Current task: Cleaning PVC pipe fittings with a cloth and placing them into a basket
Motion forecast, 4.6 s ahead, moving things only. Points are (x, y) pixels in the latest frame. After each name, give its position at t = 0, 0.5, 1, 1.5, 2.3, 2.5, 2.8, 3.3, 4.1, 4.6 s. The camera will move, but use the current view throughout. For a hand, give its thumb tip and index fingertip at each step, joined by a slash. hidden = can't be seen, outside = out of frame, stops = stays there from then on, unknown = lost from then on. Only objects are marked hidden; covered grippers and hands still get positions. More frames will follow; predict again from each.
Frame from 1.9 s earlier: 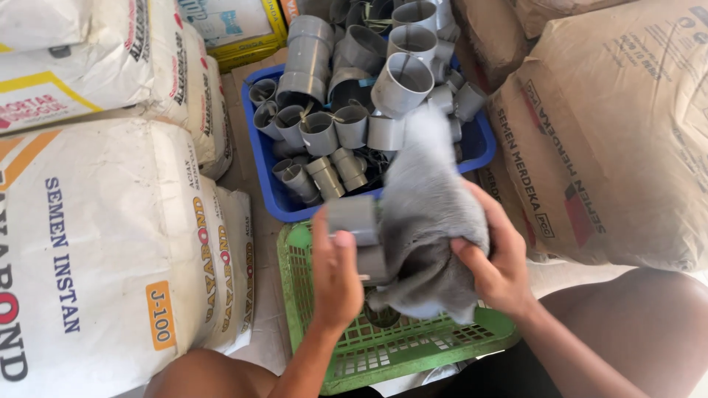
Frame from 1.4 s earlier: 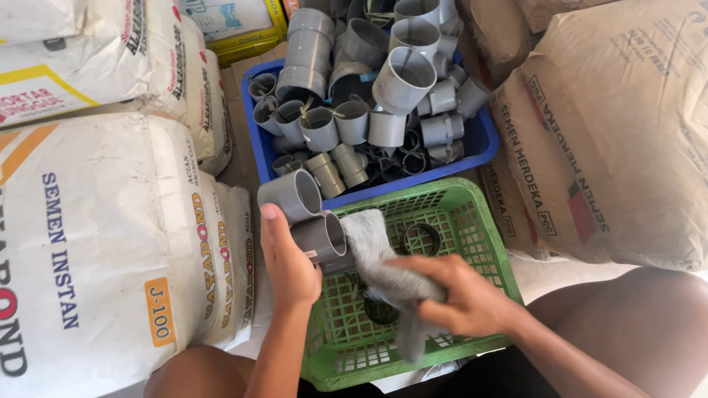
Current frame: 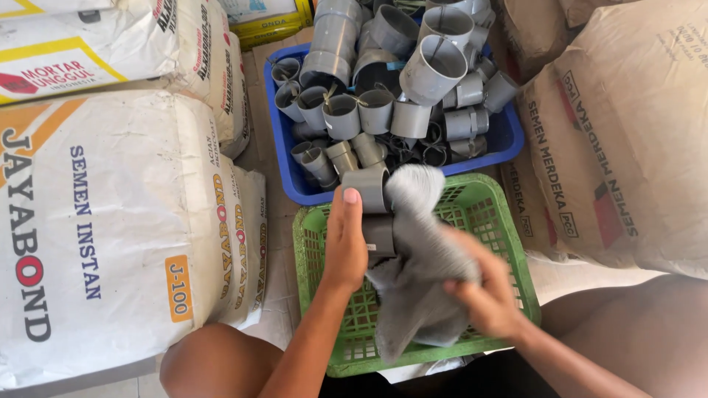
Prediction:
bunch of grey PVC pipe fittings: (371, 214) (414, 238) (365, 207) (416, 235) (353, 216) (331, 215) (330, 215) (369, 227) (409, 237) (403, 228)
grey cleaning cloth: (423, 265) (454, 260) (419, 260) (412, 294) (413, 228) (396, 249) (440, 248) (401, 282) (428, 280) (484, 210)
left hand: (352, 194)/(352, 181) (417, 236)/(414, 197) (353, 193)/(368, 184) (413, 228)/(412, 204) (305, 198)/(344, 182) (288, 205)/(324, 182) (276, 193)/(324, 173) (335, 216)/(369, 195) (392, 228)/(404, 201) (391, 215)/(402, 191)
right hand: (452, 283)/(443, 229) (455, 284)/(453, 271) (458, 287)/(415, 250) (428, 306)/(420, 294) (423, 277)/(414, 208) (419, 294)/(391, 244) (475, 256)/(440, 227) (417, 300)/(395, 275) (438, 301)/(419, 278) (505, 263)/(489, 226)

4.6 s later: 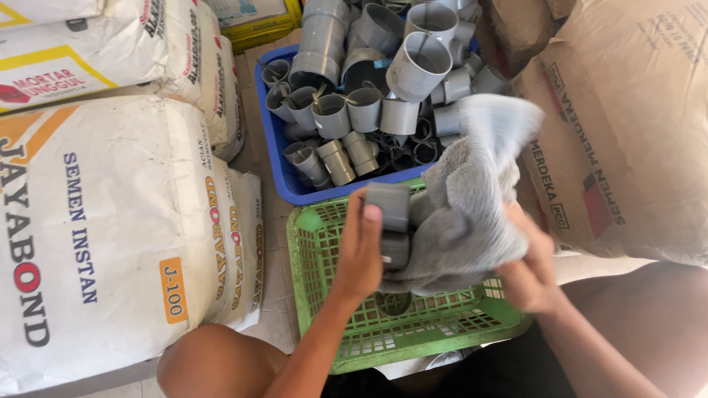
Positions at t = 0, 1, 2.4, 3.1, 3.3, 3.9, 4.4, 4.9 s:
bunch of grey PVC pipe fittings: (388, 226) (419, 257) (402, 208) (410, 225) (365, 215) (391, 224) (372, 217) (407, 234)
grey cleaning cloth: (467, 205) (448, 224) (430, 226) (462, 269) (458, 262) (423, 289) (445, 264) (446, 282)
left hand: (375, 213)/(386, 189) (419, 240)/(435, 210) (408, 222)/(403, 196) (415, 229)/(404, 213) (361, 198)/(356, 183) (400, 221)/(387, 205) (374, 210)/(362, 187) (416, 234)/(416, 200)
right hand: (489, 256)/(472, 220) (456, 242)/(457, 185) (438, 241)/(429, 206) (438, 263)/(433, 253) (453, 259)/(448, 248) (402, 300)/(404, 280) (437, 258)/(427, 231) (417, 287)/(422, 269)

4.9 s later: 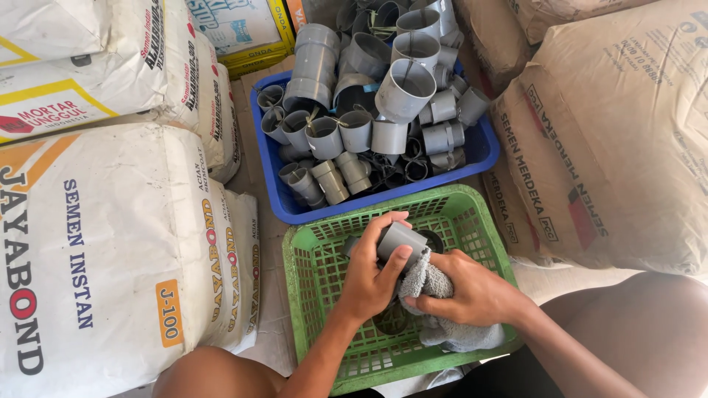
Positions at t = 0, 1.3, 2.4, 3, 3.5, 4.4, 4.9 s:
bunch of grey PVC pipe fittings: (398, 250) (353, 244) (323, 234) (327, 233) (373, 246) (373, 236) (406, 250)
grey cleaning cloth: (439, 296) (404, 275) (390, 270) (398, 283) (408, 292) (444, 260) (431, 284)
left hand: (406, 250)/(406, 217) (311, 214)/(343, 203) (260, 212)/(290, 203) (266, 207)/(295, 200) (351, 229)/(366, 210) (348, 217)/(362, 191) (401, 246)/(405, 209)
right hand: (411, 302)/(416, 284) (410, 284)/(396, 260) (394, 302)/(379, 270) (391, 301)/(392, 290) (386, 300)/(396, 283) (456, 248)/(450, 232) (425, 279)/(425, 275)

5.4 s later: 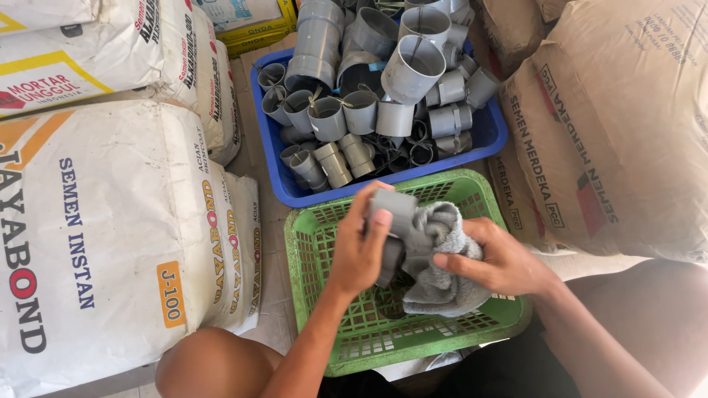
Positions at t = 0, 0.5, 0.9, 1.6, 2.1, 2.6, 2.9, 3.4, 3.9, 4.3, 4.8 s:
bunch of grey PVC pipe fittings: (391, 232) (372, 220) (399, 231) (409, 229) (426, 240) (438, 229) (421, 230) (380, 227) (406, 229) (390, 222) (406, 233)
grey cleaning cloth: (442, 261) (416, 247) (410, 278) (477, 217) (464, 208) (502, 194) (469, 208) (430, 224) (435, 244) (461, 219) (426, 262)
left hand: (384, 213)/(392, 186) (352, 198)/(371, 177) (387, 212)/(393, 184) (410, 215)/(405, 187) (407, 242)/(426, 190) (450, 262)/(431, 197) (441, 241)/(415, 204) (350, 205)/(391, 197) (402, 223)/(402, 204) (377, 210)/(391, 195) (411, 224)/(404, 208)
right hand: (441, 261)/(439, 265) (407, 283)/(410, 268) (397, 294)/(408, 282) (448, 248)/(437, 219) (432, 229)/(447, 198) (457, 210)/(470, 183) (451, 217)/(440, 202) (430, 248)/(410, 238) (431, 248)/(416, 247) (459, 212)/(470, 214) (413, 280)/(407, 246)

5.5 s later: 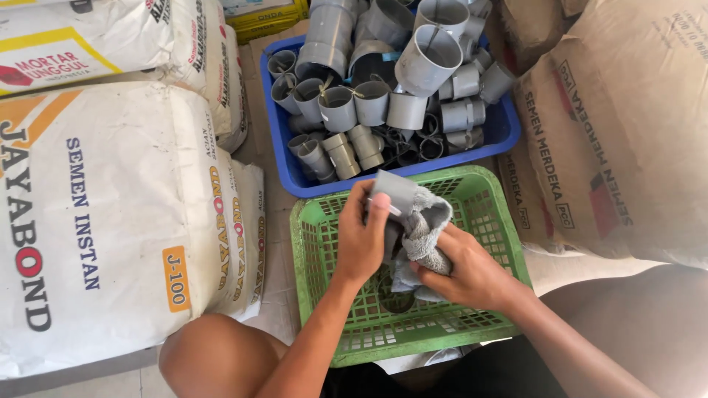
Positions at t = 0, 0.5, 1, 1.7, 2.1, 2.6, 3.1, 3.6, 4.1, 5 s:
bunch of grey PVC pipe fittings: (393, 212) (388, 212) (377, 209) (368, 211) (395, 219) (362, 213) (361, 210) (420, 229) (438, 234) (420, 264)
grey cleaning cloth: (424, 240) (413, 256) (438, 277) (438, 282) (419, 283) (412, 270) (436, 254) (433, 301) (516, 202) (440, 247)
left hand: (380, 192)/(386, 188) (377, 198)/(389, 181) (356, 188)/(375, 180) (351, 184)/(369, 190) (379, 200)/(394, 192) (321, 193)/(370, 190) (331, 196)/(362, 178) (426, 224)/(418, 202) (449, 243)/(434, 205) (456, 291)/(437, 243)
right hand: (420, 266)/(417, 250) (411, 282)/(411, 261) (441, 289)/(443, 282) (439, 293)/(429, 281) (413, 304)/(415, 290) (413, 299)/(414, 286) (447, 262)/(430, 232) (430, 291)/(434, 289) (505, 220)/(476, 219) (456, 245)/(449, 254)

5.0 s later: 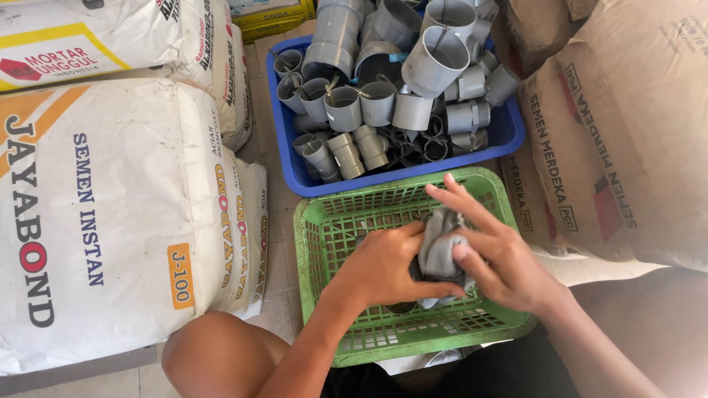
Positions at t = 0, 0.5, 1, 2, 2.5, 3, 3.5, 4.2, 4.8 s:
bunch of grey PVC pipe fittings: (423, 265) (417, 262) (412, 246) (402, 213) (382, 213) (423, 231) (366, 211) (387, 212) (432, 233)
grey cleaning cloth: (444, 249) (451, 261) (410, 206) (436, 242) (454, 235) (448, 305) (451, 264) (446, 289) (421, 163)
left hand: (459, 293)/(440, 245) (448, 284)/(419, 262) (433, 216)/(422, 196) (405, 214)/(394, 190) (375, 202)/(380, 186) (433, 240)/(426, 217) (355, 202)/(377, 188) (382, 196)/(393, 195) (440, 229)/(429, 216)
right hand: (460, 247)/(452, 256) (479, 271)/(444, 250) (457, 258)/(439, 221) (439, 260)/(429, 213) (470, 232)/(462, 195) (456, 284)/(430, 266) (464, 269)/(442, 240) (457, 284)/(426, 268) (427, 260)/(447, 194)

